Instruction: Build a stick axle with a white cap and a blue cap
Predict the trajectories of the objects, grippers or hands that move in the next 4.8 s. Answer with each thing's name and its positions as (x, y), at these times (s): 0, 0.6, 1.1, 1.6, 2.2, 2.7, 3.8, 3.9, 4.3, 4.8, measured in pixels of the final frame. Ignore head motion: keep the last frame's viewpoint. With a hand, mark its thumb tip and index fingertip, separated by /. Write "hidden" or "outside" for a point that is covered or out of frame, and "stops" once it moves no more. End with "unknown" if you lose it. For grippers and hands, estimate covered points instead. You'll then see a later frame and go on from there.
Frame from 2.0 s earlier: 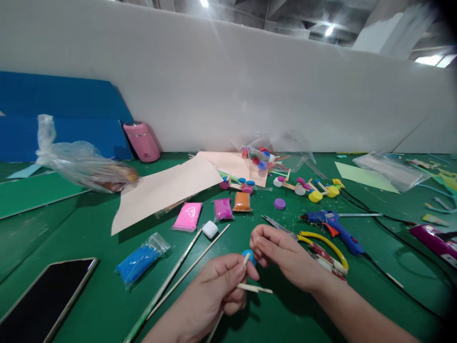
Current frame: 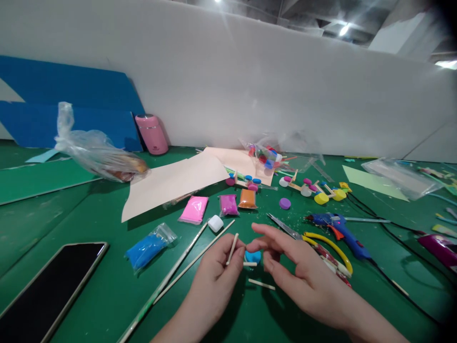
short wooden stick: (248, 264) (242, 261) (246, 262) (248, 267) (243, 250) (247, 253) (248, 245) (247, 245) (247, 244) (251, 253)
long wooden stick: (230, 257) (222, 278) (225, 280) (228, 284) (231, 280) (237, 285) (238, 278) (238, 278) (237, 278) (239, 286)
left hand: (248, 246)/(247, 262) (242, 241)/(240, 253) (247, 242)/(243, 255) (251, 246)/(248, 261) (241, 235)/(244, 246) (246, 242)/(254, 259) (252, 246)/(255, 267) (252, 246)/(256, 266) (252, 245)/(256, 268) (252, 246)/(261, 263)
right hand: (266, 261)/(253, 227) (266, 243)/(258, 217) (249, 248)/(242, 244) (265, 236)/(270, 251) (262, 277)/(254, 258) (248, 236)/(253, 244) (250, 245)/(245, 247) (250, 245)/(245, 246) (249, 243)/(244, 244) (249, 233)/(251, 244)

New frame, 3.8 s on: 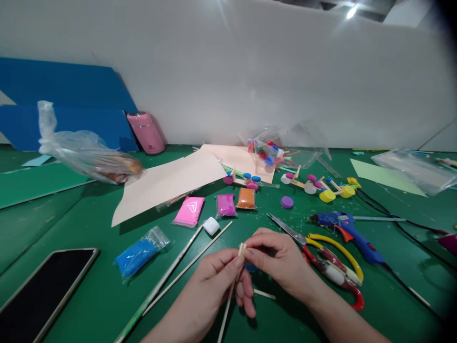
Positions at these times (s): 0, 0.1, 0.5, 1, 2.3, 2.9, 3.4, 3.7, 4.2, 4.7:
short wooden stick: (243, 253) (242, 253) (242, 252) (246, 263) (247, 247) (249, 254) (251, 248) (251, 248) (251, 248) (255, 241)
long wooden stick: (231, 293) (231, 292) (230, 292) (232, 302) (233, 283) (238, 295) (237, 290) (236, 290) (236, 289) (237, 278)
left hand: (247, 255)/(251, 279) (247, 255)/(252, 277) (248, 254)/(252, 280) (247, 255)/(257, 274) (250, 255)/(249, 284) (248, 258)/(259, 268) (249, 257)/(259, 267) (250, 258)/(259, 268) (250, 258)/(258, 268) (246, 254)/(256, 263)
right hand: (245, 253)/(241, 255) (246, 253)/(240, 254) (244, 251)/(239, 252) (244, 241)/(247, 251) (246, 239)/(243, 252) (247, 234)/(252, 248) (250, 231)/(254, 243) (250, 230)/(254, 243) (250, 231)/(254, 243) (259, 222)/(257, 232)

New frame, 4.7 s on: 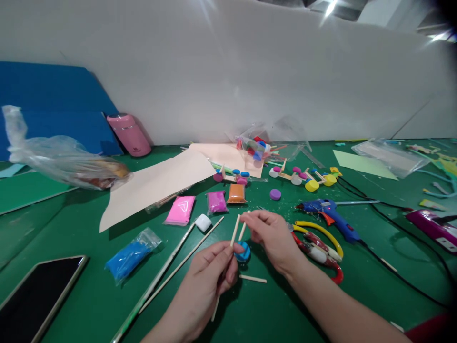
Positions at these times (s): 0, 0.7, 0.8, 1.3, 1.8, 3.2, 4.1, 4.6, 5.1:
short wooden stick: (242, 232) (249, 252) stops
long wooden stick: (226, 267) (216, 240) (218, 238) (216, 239) (211, 236) (221, 244) stops
scissors with red and yellow handles: (304, 239) (304, 239) (304, 239) (304, 238) (299, 239) (273, 267) (272, 267) stops
left hand: (235, 244)/(244, 252) (219, 236)/(230, 234) (220, 236)/(230, 237) (220, 236)/(229, 247) (214, 230)/(224, 242) (225, 248)/(232, 262) (227, 250)/(232, 266) (226, 250)/(230, 267) (224, 248)/(228, 265)
right hand: (245, 214)/(245, 223) (289, 233)/(283, 230) (306, 237)/(300, 231) (321, 256)/(311, 235) (301, 258)/(299, 238) (281, 327)/(271, 255) (277, 315)/(270, 265) (279, 286)/(273, 269) (269, 314)/(268, 267)

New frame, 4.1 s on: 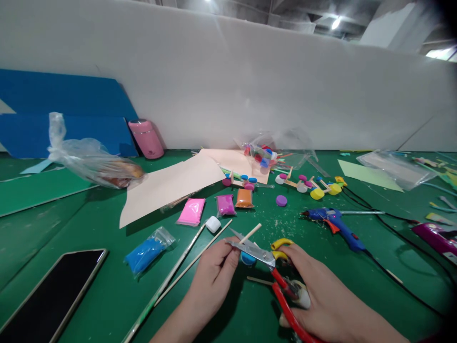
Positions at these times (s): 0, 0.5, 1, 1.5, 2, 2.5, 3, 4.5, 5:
right hand: (286, 314)/(278, 267) (287, 287)/(281, 270) (277, 313)/(277, 268) (277, 306)/(277, 269) (284, 298)/(280, 279) (283, 296)/(278, 276) (281, 294)/(280, 279) (282, 293)/(281, 281) (283, 295)/(283, 283)

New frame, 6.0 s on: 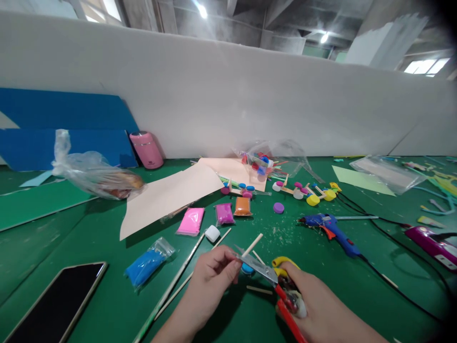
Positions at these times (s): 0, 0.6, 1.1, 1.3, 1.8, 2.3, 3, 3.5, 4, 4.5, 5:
long wooden stick: (241, 258) (241, 260) (242, 259) (242, 259) (229, 246) (236, 252) (245, 260) stops
scissors with red and yellow handles: (282, 283) (283, 285) (283, 286) (283, 285) (300, 264) (302, 253) (306, 252) stops
left hand: (244, 260)/(240, 272) (244, 261)/(240, 274) (245, 262)/(242, 275) (245, 260)/(244, 272) (233, 244)/(234, 253) (239, 253)/(241, 260) (241, 266)/(246, 269) (236, 267)/(247, 261) (234, 268)/(244, 264) stops
right hand: (285, 305)/(283, 293) (287, 308)/(282, 294) (286, 309)/(281, 294) (288, 309)/(283, 295) (297, 279)/(294, 256) (304, 258)/(301, 237) (254, 261)/(250, 263) (253, 260)/(254, 267) stops

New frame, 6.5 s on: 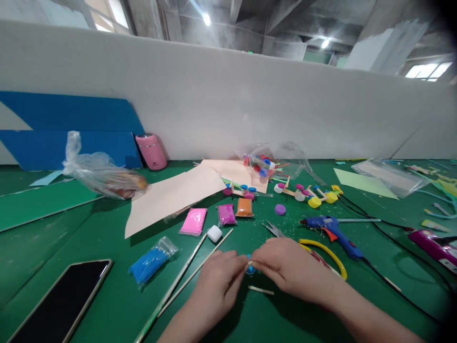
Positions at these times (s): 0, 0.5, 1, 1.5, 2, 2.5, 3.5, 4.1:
long wooden stick: (248, 263) (226, 237) (211, 264) stops
short cut piece of wooden stick: hidden (264, 228) (258, 244) (258, 242) (232, 227) (244, 238) (251, 243) (251, 245)
scissors with red and yellow handles: (310, 252) (310, 252) (310, 252) (310, 252) (306, 255) (312, 249) (294, 268) (293, 273)
left hand: (246, 267)/(249, 278) (236, 251)/(239, 256) (241, 248)/(246, 246) (262, 241)/(268, 247) (235, 228)/(241, 232) (245, 238)/(251, 246) (251, 244)/(257, 250) (253, 251)/(261, 252)
right hand: (254, 264)/(261, 275) (266, 229)/(259, 240) (258, 239)/(250, 244) (277, 245)/(264, 234) (324, 277)/(311, 248) (325, 271)/(312, 245) (299, 302)/(288, 259) (299, 311)/(288, 270)

